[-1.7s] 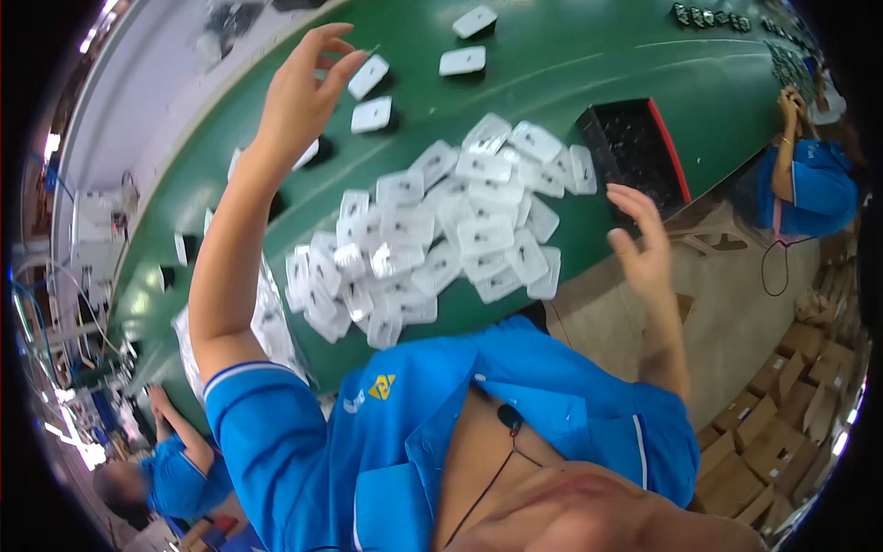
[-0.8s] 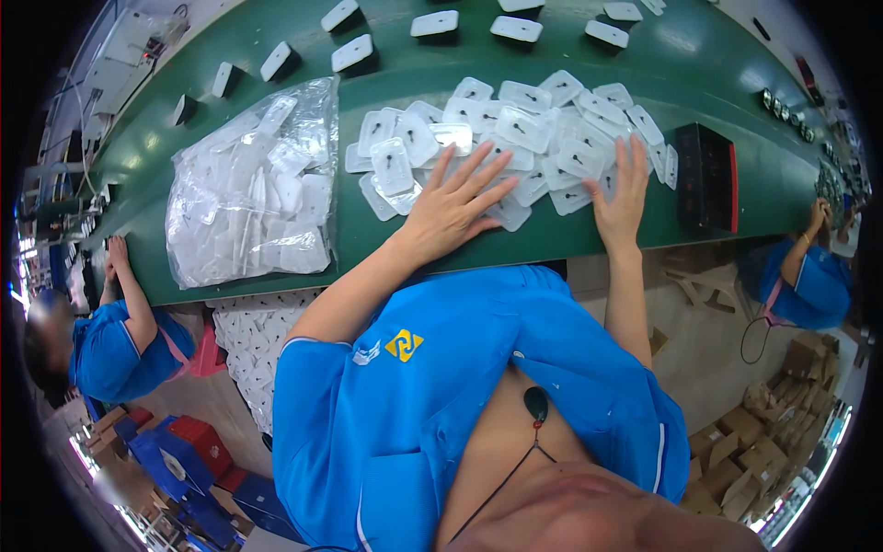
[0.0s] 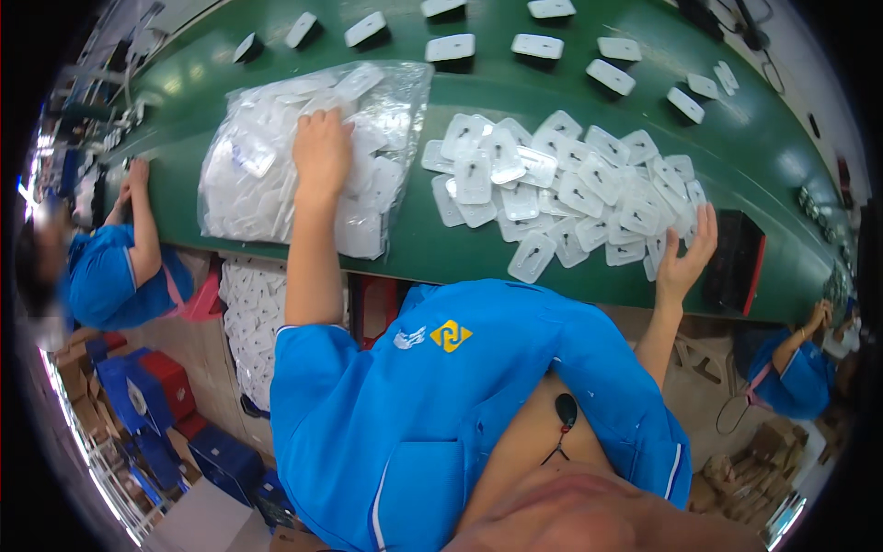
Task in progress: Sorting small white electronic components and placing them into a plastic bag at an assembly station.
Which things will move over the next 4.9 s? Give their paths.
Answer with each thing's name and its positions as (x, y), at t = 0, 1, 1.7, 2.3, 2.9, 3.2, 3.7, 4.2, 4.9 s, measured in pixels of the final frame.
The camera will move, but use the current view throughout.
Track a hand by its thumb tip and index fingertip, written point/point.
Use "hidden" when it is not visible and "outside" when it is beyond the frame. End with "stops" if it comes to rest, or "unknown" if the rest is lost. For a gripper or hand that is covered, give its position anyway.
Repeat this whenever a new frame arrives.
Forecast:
translucent white plastic cover: hidden (355, 116) (550, 188) (560, 203) (559, 188) (560, 182) (551, 184) (546, 197) (555, 186)
small black pin: hidden hidden (597, 194) (576, 196) (554, 198) (551, 190) (546, 196) (541, 202) (549, 182)
left hand: (347, 128)/(337, 116) (342, 112)/(342, 85) (531, 185)/(545, 164) (541, 204)/(571, 200) (541, 208)/(560, 177) (546, 202)/(550, 172) (540, 204)/(543, 185) (537, 208)/(538, 190) (475, 213)/(475, 175)
right hand: (669, 225)/(699, 206) (734, 262)/(736, 265) (613, 206)/(610, 191) (586, 206)/(587, 198) (573, 210)/(573, 208) (566, 208)/(572, 209) (553, 209)/(561, 214) (568, 205)/(577, 203) (561, 204)/(564, 194)

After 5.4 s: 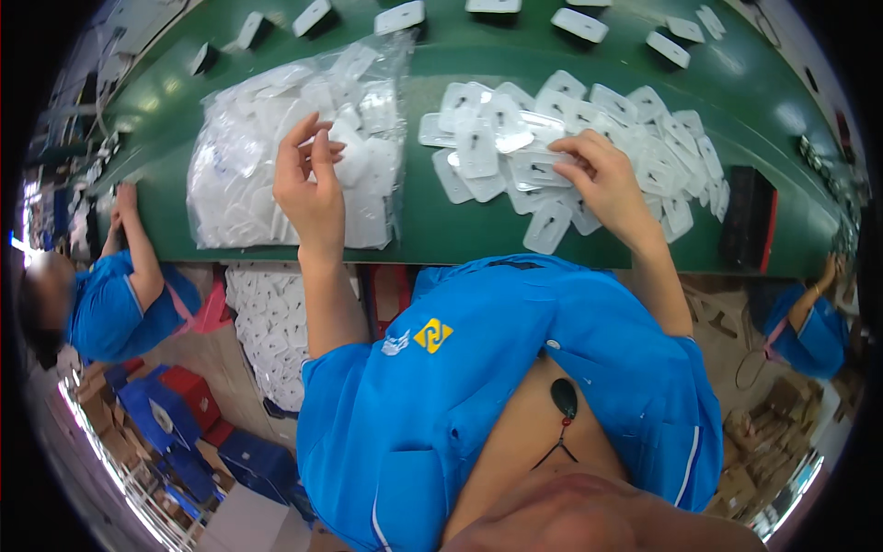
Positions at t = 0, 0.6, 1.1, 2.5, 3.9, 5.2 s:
translucent white plastic cover: hidden hidden hidden (546, 162) (563, 142) (332, 254)
small black pin: hidden hidden hidden (571, 151) (554, 150) (329, 257)
left hand: (323, 142)/(317, 119) (322, 100)/(320, 75) (344, 74)/(347, 49) (543, 168)/(565, 147) (544, 164)/(542, 138) (319, 270)/(312, 262)
right hand: (566, 167)/(559, 153) (774, 177)/(777, 172) (744, 210)/(748, 211) (585, 164)/(584, 136) (564, 163)/(574, 167) (469, 193)/(454, 166)

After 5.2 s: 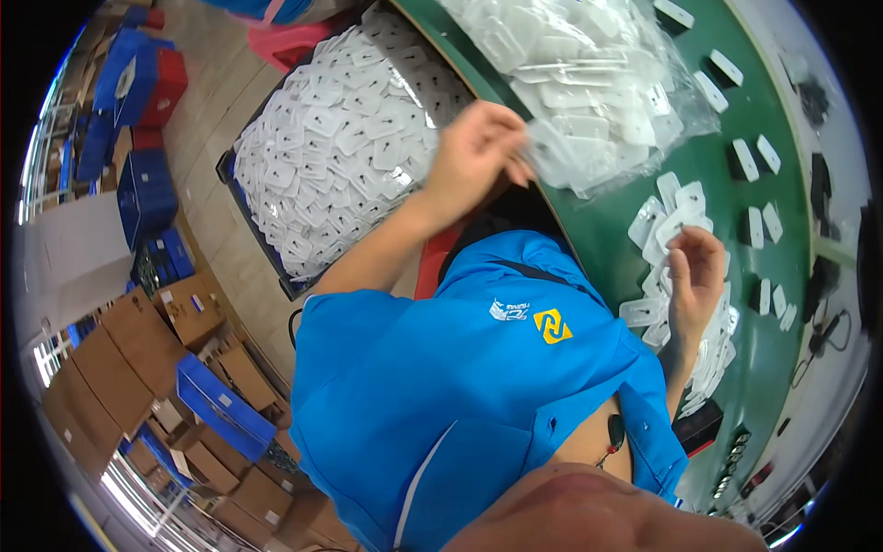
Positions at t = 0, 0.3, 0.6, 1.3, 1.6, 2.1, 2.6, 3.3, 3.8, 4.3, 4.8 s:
translucent white plastic cover: (549, 149) (363, 116) (337, 105) hidden hidden hidden hidden hidden hidden hidden hidden
translucent white plastic cover: hidden hidden hidden hidden hidden (641, 72) (632, 70) (706, 248) (691, 268) stops
small black pin: hidden hidden hidden hidden hidden hidden hidden (728, 259) (710, 249) stops
left hand: (521, 140)/(522, 128) (339, 105)/(339, 104) (321, 97)/(319, 102) outside (668, 57)/(675, 54) (641, 70)/(644, 65) (630, 59)/(651, 53) (705, 238)/(720, 238) (694, 246)/(703, 252) stops
right hand: (668, 253)/(681, 231) (696, 246)/(696, 236) (700, 250)/(697, 243) (770, 378)/(771, 373) (703, 448)/(699, 454) (680, 432)/(676, 437) (692, 443)/(684, 447) (733, 269)/(732, 267) (709, 268)/(714, 265) (707, 268)/(713, 267) (701, 262)/(706, 260)

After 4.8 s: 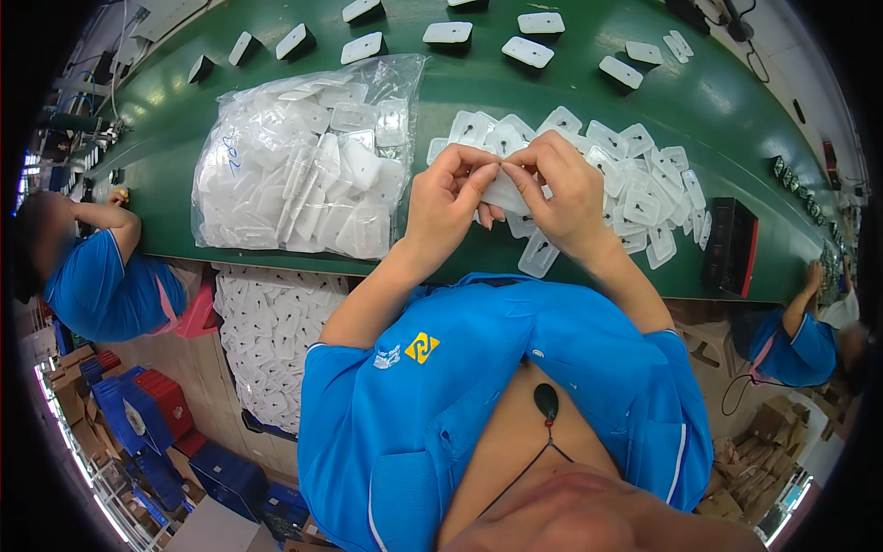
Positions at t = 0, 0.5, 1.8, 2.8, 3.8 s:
translucent white plastic cover: (508, 192) (502, 199) (505, 197) (503, 204) (504, 160)

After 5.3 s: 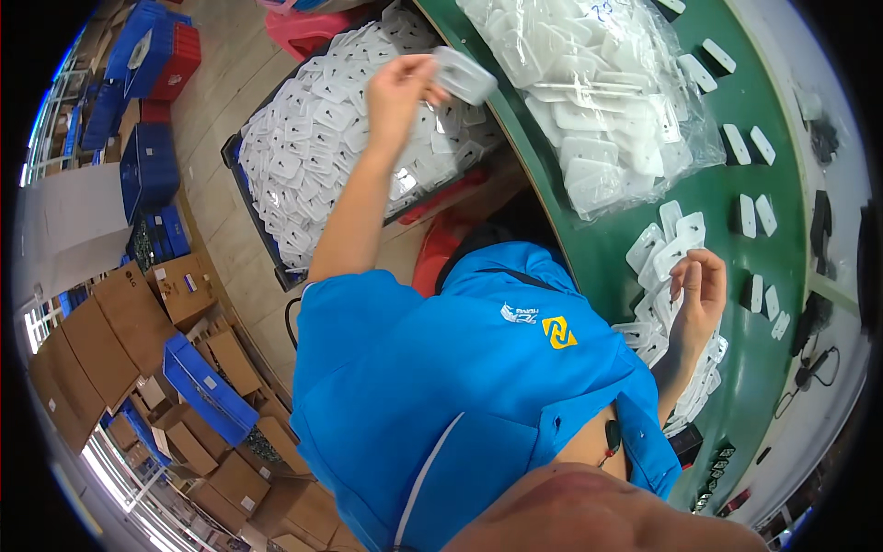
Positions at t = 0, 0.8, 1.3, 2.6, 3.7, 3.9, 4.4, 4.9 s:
translucent white plastic cover: hidden hidden hidden hidden (697, 244) (693, 252) (698, 278) (683, 299)
left hand: (434, 70)/(435, 64) (336, 54)/(333, 60) outside (672, 114)/(675, 112) (689, 229)/(707, 235) (682, 239)/(703, 248) (697, 269)/(712, 272) (684, 284)/(700, 287)
right hand: (688, 263)/(688, 253) (701, 288)/(696, 285) (706, 296)/(703, 292) (694, 434)/(686, 439) (703, 454)/(699, 440) (706, 460)/(702, 457) (735, 434)/(736, 432) (699, 296)/(703, 295)

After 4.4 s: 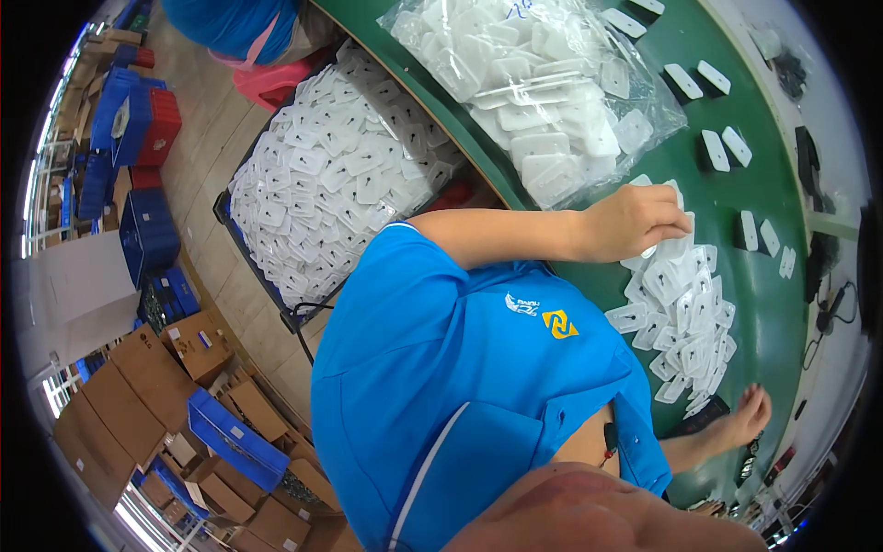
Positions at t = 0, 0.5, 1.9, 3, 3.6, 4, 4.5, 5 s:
translucent white plastic cover: (675, 241) (664, 265) (666, 241) (660, 252) (659, 248) (648, 261) (632, 254) (462, 228)
small black pin: hidden (678, 251) (662, 242) hidden hidden hidden (629, 248) (460, 220)
left hand: (672, 233)/(688, 232) (662, 251)/(677, 249) (648, 245)/(662, 227) (652, 249)/(651, 237) (649, 250)/(648, 237) (640, 261)/(641, 247) (614, 244)/(632, 230) (459, 206)/(462, 204)
right hand: (759, 392)/(759, 389) (681, 259)/(685, 257) (664, 260)/(666, 263) (657, 259)/(668, 255) (657, 261)/(659, 254) (642, 271)/(647, 264) (625, 260)/(634, 249) (620, 254)/(622, 235)

